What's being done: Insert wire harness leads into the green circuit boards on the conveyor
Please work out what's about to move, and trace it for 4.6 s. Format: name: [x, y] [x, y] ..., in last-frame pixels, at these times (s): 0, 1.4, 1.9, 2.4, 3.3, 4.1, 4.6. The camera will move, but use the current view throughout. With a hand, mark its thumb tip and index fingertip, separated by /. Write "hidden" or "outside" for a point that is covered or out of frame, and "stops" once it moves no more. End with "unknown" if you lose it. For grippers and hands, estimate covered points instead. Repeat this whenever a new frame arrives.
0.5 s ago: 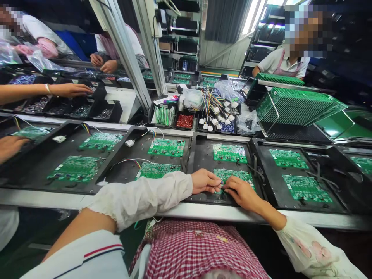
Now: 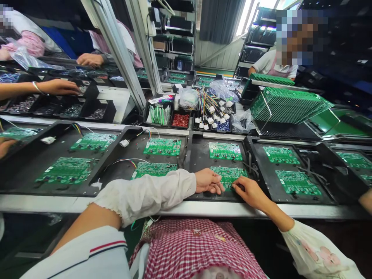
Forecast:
right hand: [234, 186]/[233, 188] [246, 185]/[243, 185] [245, 185]/[241, 186] [255, 174]/[249, 169] [241, 167]/[240, 168] [248, 167]/[249, 168] [255, 169]/[255, 168]

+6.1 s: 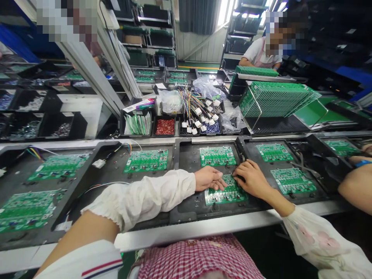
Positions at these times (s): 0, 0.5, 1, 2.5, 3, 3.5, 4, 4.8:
left hand: [224, 175]/[224, 179] [228, 177]/[228, 177] [227, 173]/[227, 179] [217, 152]/[218, 155] [176, 99]/[180, 100] [192, 116]/[196, 116] [198, 118]/[197, 122] [175, 90]/[173, 86]
right hand: [237, 177]/[235, 178] [237, 177]/[235, 178] [237, 176]/[235, 179] [225, 148]/[225, 149] [226, 147]/[226, 148] [225, 148]/[227, 148] [225, 148]/[226, 148] [222, 134]/[221, 134]

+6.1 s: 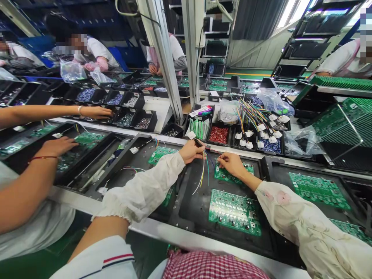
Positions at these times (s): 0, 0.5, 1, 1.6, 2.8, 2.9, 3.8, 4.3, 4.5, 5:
multicolored wire harness with white connector: [203, 152] [203, 151] [204, 151] [205, 149] [207, 149] [207, 149] [208, 147] stops
right hand: [218, 160]/[219, 161] [218, 160]/[219, 161] [218, 161]/[218, 162] [215, 161]/[216, 163] [216, 159]/[217, 160] [216, 158]/[217, 160] [216, 160]/[217, 162] [217, 160]/[217, 161] [216, 162]/[218, 165] [228, 160]/[229, 163]

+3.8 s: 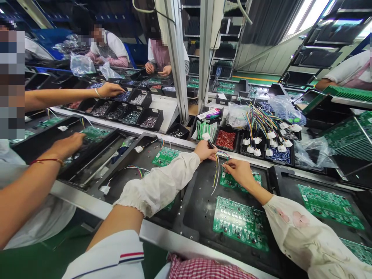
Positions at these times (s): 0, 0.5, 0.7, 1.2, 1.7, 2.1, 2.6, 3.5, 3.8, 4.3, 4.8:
multicolored wire harness with white connector: [215, 151] [215, 151] [215, 151] [220, 152] [219, 152] [218, 151] [216, 153] [215, 153] [216, 153] [216, 152] [202, 151]
left hand: [219, 151]/[217, 150] [219, 151]/[217, 150] [220, 150]/[217, 150] [220, 150]/[217, 149] [220, 151]/[217, 150] [220, 150]/[217, 149] [221, 154]/[218, 154] [222, 153]/[218, 153] [223, 155]/[218, 154] [221, 155]/[218, 154] [210, 152]/[208, 151]
right hand: [223, 166]/[224, 167] [224, 165]/[224, 167] [222, 168]/[224, 170] [235, 167]/[236, 169] [236, 165]/[235, 166] [221, 172]/[223, 177] [224, 163]/[223, 165] [221, 172]/[223, 176] [224, 164]/[225, 165] [224, 164]/[225, 165] [214, 161]/[215, 162]

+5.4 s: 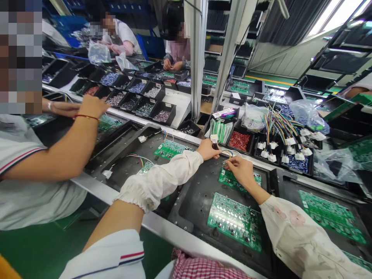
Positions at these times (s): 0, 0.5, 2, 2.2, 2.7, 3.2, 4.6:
multicolored wire harness with white connector: [221, 150] [221, 150] [219, 153] [220, 153] [191, 145] stops
black tray holding two green circuit boards: [334, 243] [334, 243] [334, 243] [334, 243] [362, 253] [342, 246] [295, 226]
left hand: [223, 152]/[220, 151] [223, 152]/[220, 151] [214, 160]/[213, 160] [211, 159]/[211, 159] [304, 169]/[303, 167] [311, 154]/[307, 156] [276, 205]/[278, 206]
right hand: [226, 161]/[227, 163] [225, 161]/[227, 163] [221, 152]/[221, 152] [225, 157]/[226, 153] [283, 256]/[277, 249] [257, 240]/[263, 248] [283, 199]/[279, 199]

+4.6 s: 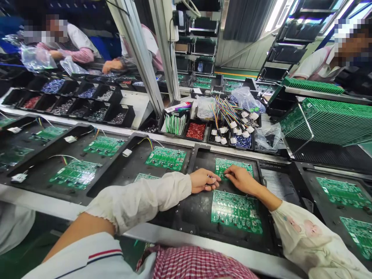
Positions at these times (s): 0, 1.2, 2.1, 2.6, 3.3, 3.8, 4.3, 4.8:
handful of small blue components: [213, 182] [213, 182] [218, 185] [225, 186] [215, 199] [208, 210] [213, 213] [219, 216]
left hand: [218, 180]/[220, 181] [225, 174]/[221, 181] [227, 179]/[226, 184] [231, 176]/[232, 184] [233, 189]/[231, 189] [223, 207]/[221, 211] [225, 215]/[216, 212] [231, 213]/[226, 219]
right hand: [227, 175]/[225, 175] [227, 175]/[223, 176] [236, 177]/[235, 177] [236, 179]/[236, 180] [246, 178]/[246, 180] [228, 214]/[228, 219] [226, 215]/[229, 219] [229, 217]/[228, 216]

